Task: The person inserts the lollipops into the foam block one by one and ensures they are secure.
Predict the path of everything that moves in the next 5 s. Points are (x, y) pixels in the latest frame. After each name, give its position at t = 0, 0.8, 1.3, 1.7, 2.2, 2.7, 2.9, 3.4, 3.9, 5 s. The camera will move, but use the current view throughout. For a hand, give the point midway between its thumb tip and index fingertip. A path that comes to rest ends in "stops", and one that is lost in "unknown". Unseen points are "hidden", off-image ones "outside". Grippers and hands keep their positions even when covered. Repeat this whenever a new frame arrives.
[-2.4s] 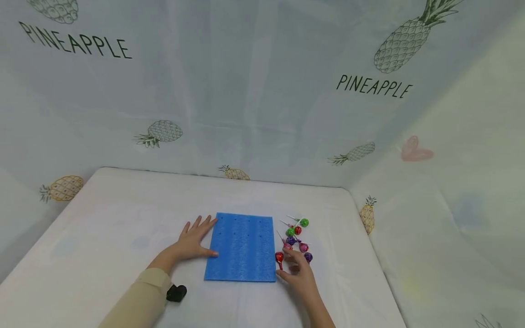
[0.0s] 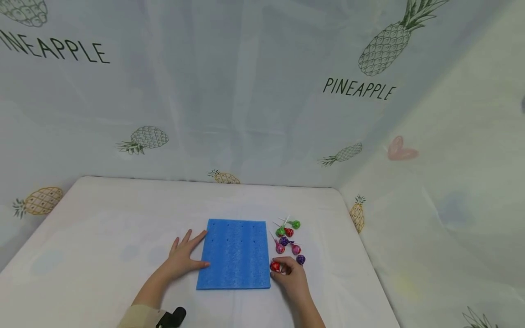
red lollipop: (275, 267) (276, 266) (276, 257) (263, 247) (244, 234) (229, 225) (227, 222) (222, 216) stops
left hand: (207, 251) (206, 269) (207, 271) unknown
right hand: (273, 271) (274, 269) (274, 259) (261, 249) (242, 236) (227, 228) (225, 225) (219, 218) stops

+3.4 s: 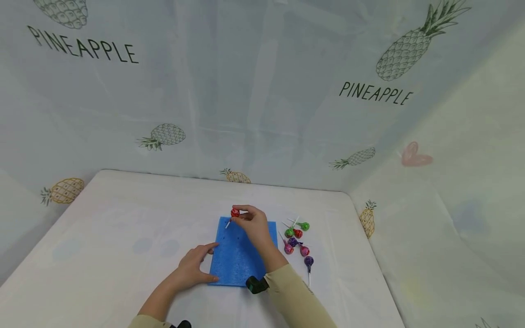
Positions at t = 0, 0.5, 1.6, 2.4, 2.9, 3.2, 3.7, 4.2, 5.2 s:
right hand: (232, 215) (229, 212) (232, 211) (225, 212) (225, 214) (224, 215) (224, 216) (227, 215) (276, 240)

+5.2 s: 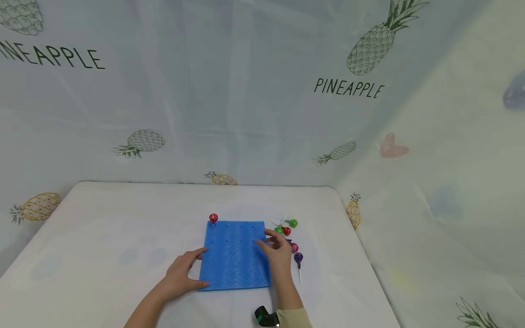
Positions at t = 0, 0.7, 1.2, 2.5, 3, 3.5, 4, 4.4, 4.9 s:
purple lollipop: (299, 257) (298, 257) (298, 257) (300, 257) (289, 252) (274, 243) (259, 236) (248, 229) (237, 221)
right hand: (263, 240) (288, 254) (299, 258) (300, 258) (288, 255) (274, 246) (257, 240) (246, 233) (236, 224)

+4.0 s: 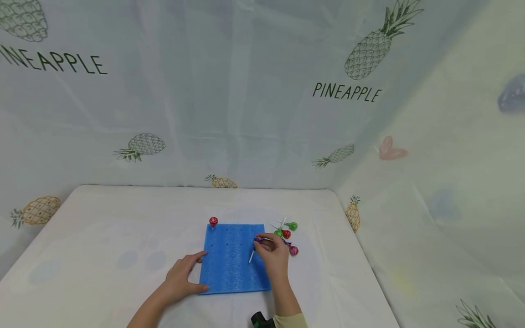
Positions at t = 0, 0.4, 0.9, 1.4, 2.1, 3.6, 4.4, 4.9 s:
purple lollipop: (258, 239) (248, 232) (237, 223) (233, 221) (232, 220) (228, 220) stops
right hand: (257, 242) (246, 235) (235, 227) (232, 224) (230, 223) (226, 223) stops

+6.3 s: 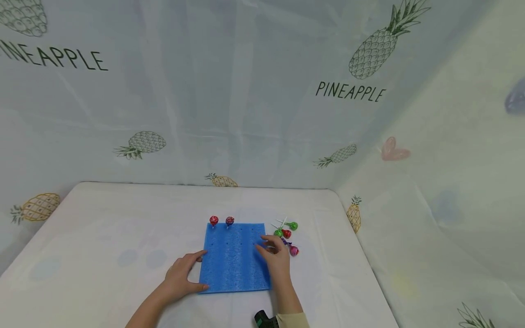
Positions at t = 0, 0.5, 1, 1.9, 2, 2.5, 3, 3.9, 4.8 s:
pink lollipop: (294, 251) (293, 250) (293, 250) (293, 251) (293, 251) (293, 250) (295, 250) (306, 254) (305, 251)
right hand: (260, 245) (279, 253) (295, 254) (296, 254) (295, 254) (296, 255) (297, 252) (308, 256) (309, 255)

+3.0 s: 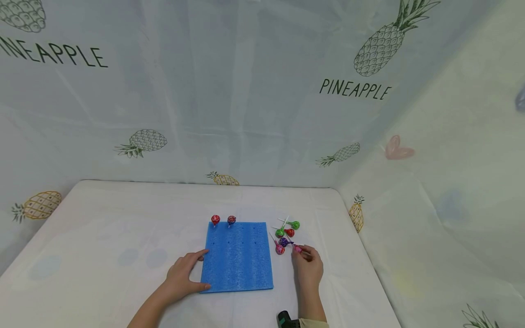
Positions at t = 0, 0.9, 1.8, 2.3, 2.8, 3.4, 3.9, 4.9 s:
pink lollipop: (297, 250) (308, 254) (307, 251) (290, 239) (272, 234) (262, 225) (259, 224) (256, 224)
right hand: (299, 252) (310, 256) (311, 254) (294, 242) (274, 236) (263, 228) (259, 226) (256, 226)

